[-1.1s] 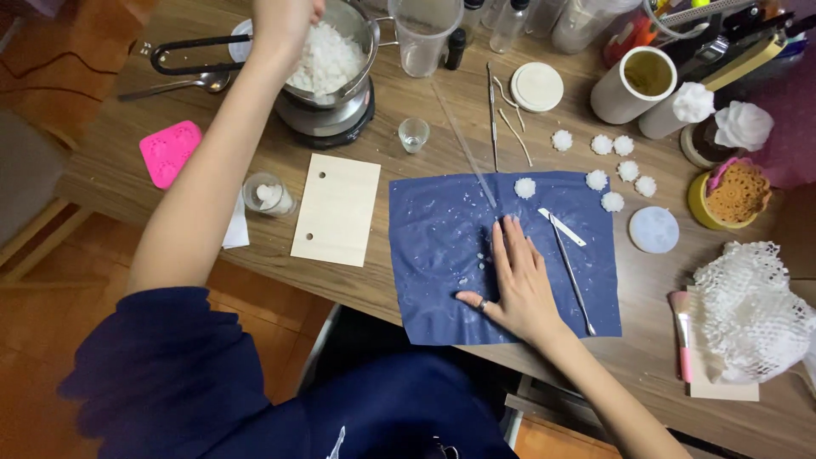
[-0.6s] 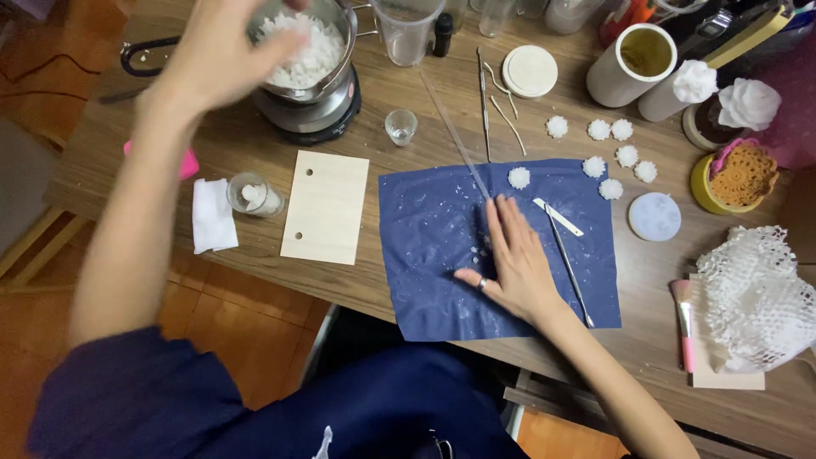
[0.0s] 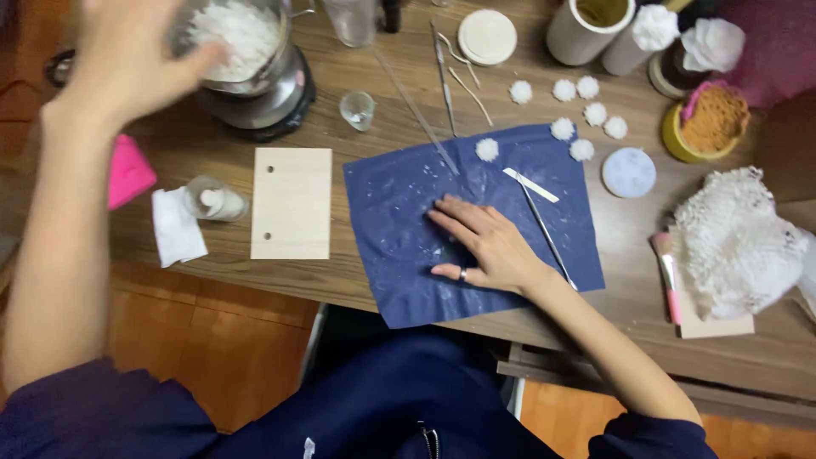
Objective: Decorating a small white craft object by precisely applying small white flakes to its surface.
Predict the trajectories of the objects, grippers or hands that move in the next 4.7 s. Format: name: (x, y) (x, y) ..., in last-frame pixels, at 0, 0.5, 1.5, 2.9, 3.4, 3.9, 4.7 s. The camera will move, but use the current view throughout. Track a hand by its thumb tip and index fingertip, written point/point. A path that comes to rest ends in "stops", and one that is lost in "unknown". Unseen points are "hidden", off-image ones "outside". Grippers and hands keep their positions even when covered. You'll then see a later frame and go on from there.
small pile of white wax flakes: (427, 219) (447, 221) (458, 225) (453, 219) (453, 212) (453, 197) (444, 208)
left hand: (219, 47)/(200, 8) (420, 244)/(423, 180) (465, 224)/(469, 160) (443, 281)/(442, 214) (441, 241)/(436, 242) (415, 228)/(421, 220) (430, 239)/(437, 193)
right hand: (435, 272)/(432, 212) (438, 298)/(444, 224) (452, 240)/(475, 177) (453, 267)/(465, 207) (457, 248)/(470, 249) (463, 233)/(462, 223) (446, 241)/(456, 196)

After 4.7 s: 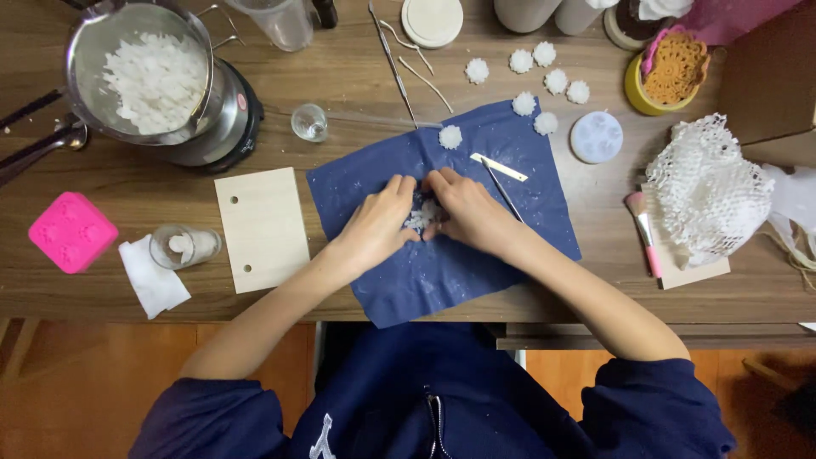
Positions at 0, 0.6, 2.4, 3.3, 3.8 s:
small pile of white wax flakes: (420, 215) (409, 194) hidden hidden hidden
left hand: (413, 240)/(410, 194) (406, 200)/(410, 190) unknown
right hand: (428, 239)/(431, 193) (420, 208)/(421, 189) (409, 233)/(400, 200) (424, 220)/(419, 186) (428, 249)/(430, 183)

